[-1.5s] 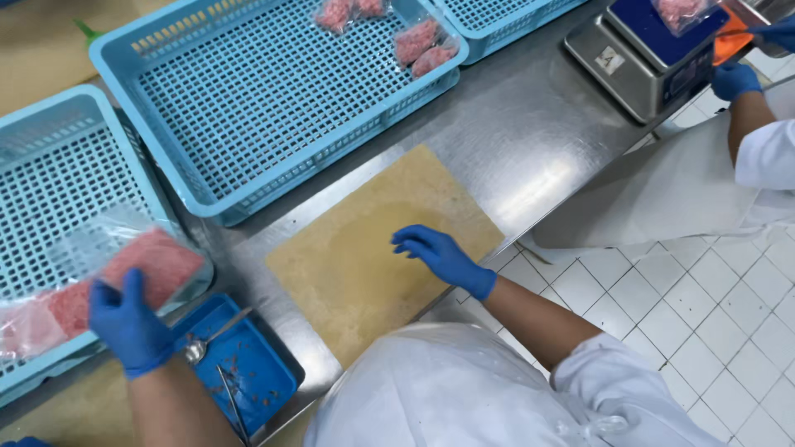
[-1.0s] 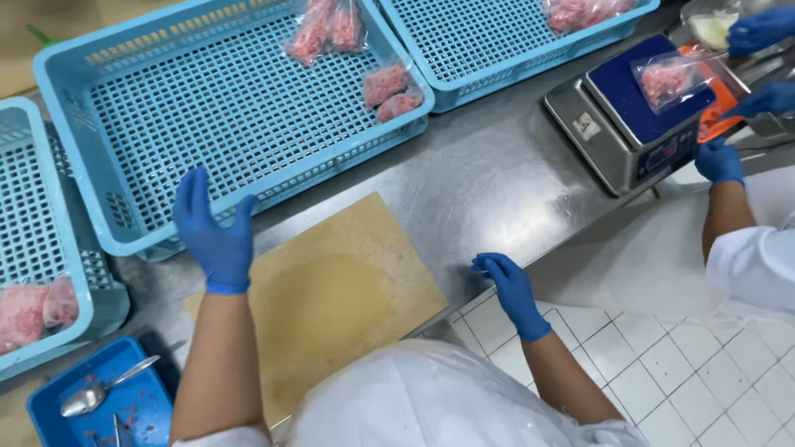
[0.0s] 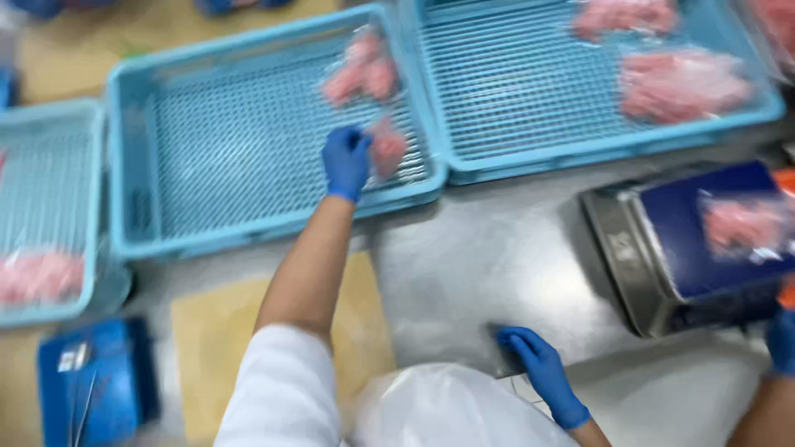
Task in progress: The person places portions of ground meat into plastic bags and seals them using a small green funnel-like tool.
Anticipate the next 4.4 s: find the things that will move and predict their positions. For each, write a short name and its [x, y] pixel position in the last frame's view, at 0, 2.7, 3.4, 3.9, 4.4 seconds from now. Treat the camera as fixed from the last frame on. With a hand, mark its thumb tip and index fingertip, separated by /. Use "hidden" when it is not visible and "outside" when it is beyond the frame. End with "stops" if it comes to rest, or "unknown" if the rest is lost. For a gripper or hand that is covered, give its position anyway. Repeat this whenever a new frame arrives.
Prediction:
pair of small meat bags: [386, 149] [92, 241] stops
bunch of small meat bags: [360, 79] [373, 90] [360, 106] [351, 126] [287, 106]
right hand: [513, 337]/[501, 334] [365, 76]/[367, 17] [351, 69]/[361, 70] [328, 87]/[336, 86] [245, 77]/[263, 72]

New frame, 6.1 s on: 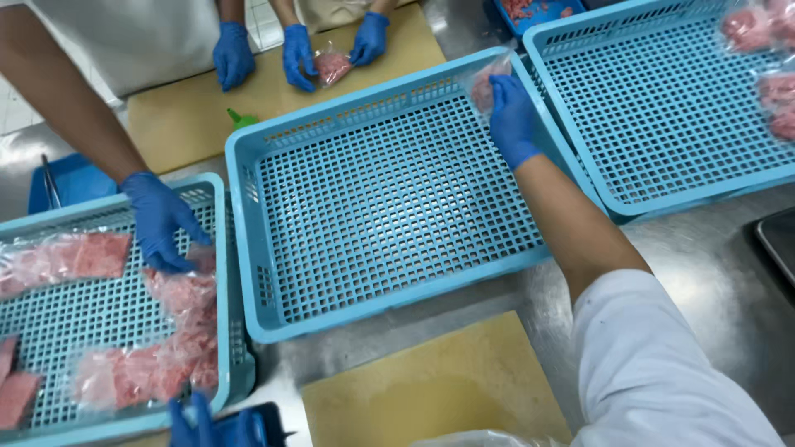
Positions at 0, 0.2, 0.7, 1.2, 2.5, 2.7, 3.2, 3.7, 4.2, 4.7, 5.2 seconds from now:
clear bag of ground meat: [487, 87] [482, 166] outside outside [453, 437] [453, 431] [452, 421] [436, 446] [446, 434] [442, 438] [443, 443]
left hand: [232, 412]/[194, 396] [337, 412]/[283, 371] outside/[422, 440] outside outside outside outside outside stops
right hand: [498, 81]/[489, 77] [499, 184]/[501, 176] outside outside outside outside [467, 425]/[475, 433] [397, 430]/[383, 397] [410, 398]/[406, 364] [398, 405]/[397, 367] [395, 435]/[386, 397]

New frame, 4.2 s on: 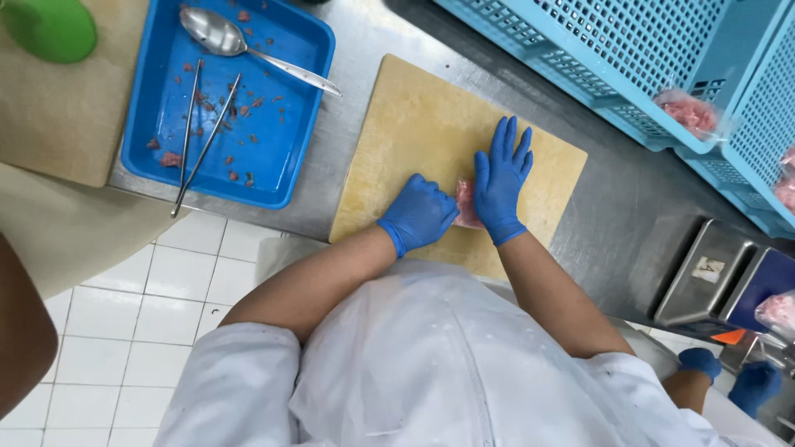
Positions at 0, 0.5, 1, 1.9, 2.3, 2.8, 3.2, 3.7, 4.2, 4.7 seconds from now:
clear bag of ground meat: [467, 202] [464, 204] [461, 208] [455, 215] [456, 210] [480, 206] [457, 189] [478, 229] [461, 214] [437, 201]
left hand: [457, 213]/[447, 210] [455, 211]/[445, 211] [449, 213]/[443, 211] [448, 215]/[439, 214] [448, 213]/[439, 213] [469, 214]/[465, 214] [465, 253]/[466, 252] [488, 213]/[494, 219] [446, 256]/[462, 224] [414, 208]/[421, 176]
right hand: [480, 153]/[502, 122] [467, 151]/[498, 117] [443, 174]/[459, 136] [436, 159]/[460, 117] [456, 172]/[466, 136] [540, 216]/[557, 190] [519, 255]/[534, 237] [517, 227]/[519, 226] [531, 239]/[532, 207] [466, 172]/[466, 142]

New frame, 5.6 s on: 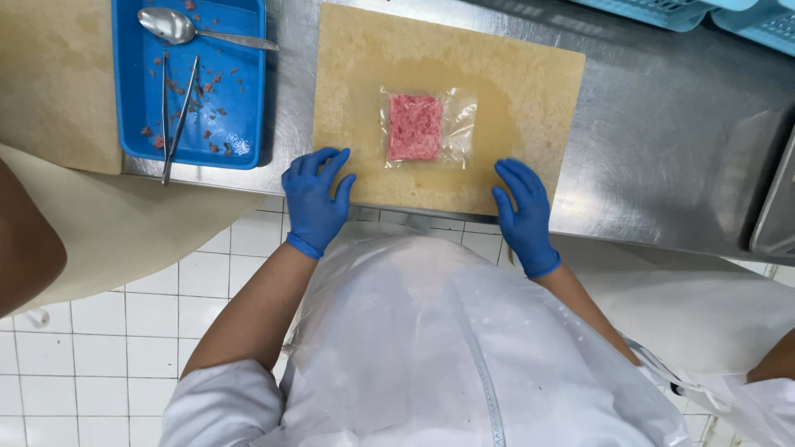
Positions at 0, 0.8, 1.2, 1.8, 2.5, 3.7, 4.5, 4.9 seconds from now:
clear bag of ground meat: [419, 128] [419, 128] [440, 133] outside stops
clear bag of ground meat: outside outside outside outside outside [490, 129] [466, 153] [466, 162]
left hand: [351, 175]/[350, 155] [348, 164]/[341, 133] [433, 143]/[436, 113] outside outside [500, 148]/[507, 98] [446, 147]/[451, 143] [469, 171]/[472, 140]
right hand: [496, 186]/[497, 164] [450, 101]/[459, 73] [471, 114]/[471, 107] [555, 129]/[548, 121] outside [500, 146]/[518, 118] [502, 156]/[504, 153] [491, 170]/[497, 148]

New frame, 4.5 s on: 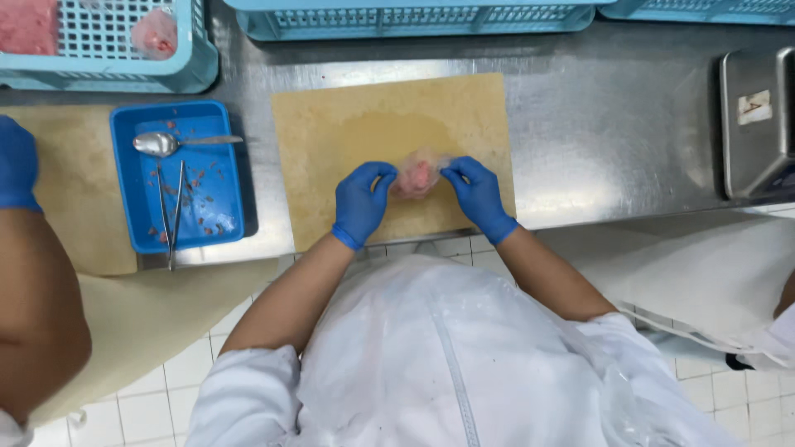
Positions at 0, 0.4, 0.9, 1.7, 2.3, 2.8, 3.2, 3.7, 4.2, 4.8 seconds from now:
clear bag of ground meat: [417, 176] [418, 183] [420, 185] [412, 189] [411, 170] [411, 170] [398, 175] [403, 168] [399, 176] [396, 180]
left hand: [391, 175]/[394, 171] [416, 190]/[410, 163] [399, 176]/[400, 171] [403, 189]/[400, 181] [386, 187]/[393, 186] [384, 178]/[381, 184] [383, 175]/[377, 181] [380, 178]/[372, 183] [379, 180]/[375, 185] [384, 190]/[380, 191]
right hand: [444, 170]/[444, 167] [438, 184]/[435, 165] [445, 174]/[444, 172] [428, 187]/[431, 174] [432, 184]/[429, 185] [444, 159]/[447, 149] [369, 134]/[366, 104] [379, 122]/[380, 87] [369, 121]/[373, 84] [358, 153]/[355, 119]

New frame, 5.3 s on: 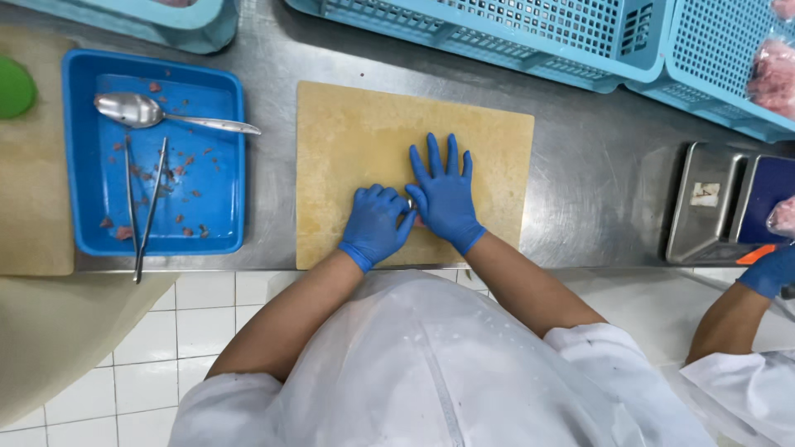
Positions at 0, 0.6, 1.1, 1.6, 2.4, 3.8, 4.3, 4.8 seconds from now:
clear bag of ground meat: [416, 214] [413, 211] [436, 206] [457, 215] [447, 216] [420, 223] [420, 223] [413, 219]
small green funnel: [12, 88] [12, 88] [12, 88] [12, 88] [12, 88] outside [488, 178] [452, 166]
left hand: [414, 216]/[403, 215] [417, 220]/[406, 213] [417, 236]/[418, 237] [455, 217]/[453, 215] [440, 213]/[440, 206] outside [442, 177]/[455, 161] [433, 158]/[427, 157]
right hand: [406, 185]/[410, 148] [415, 185]/[413, 153] [505, 228]/[523, 202] [481, 219]/[476, 211] [509, 203]/[488, 202] [516, 192]/[512, 174] [490, 185]/[490, 168] [451, 181]/[449, 168]

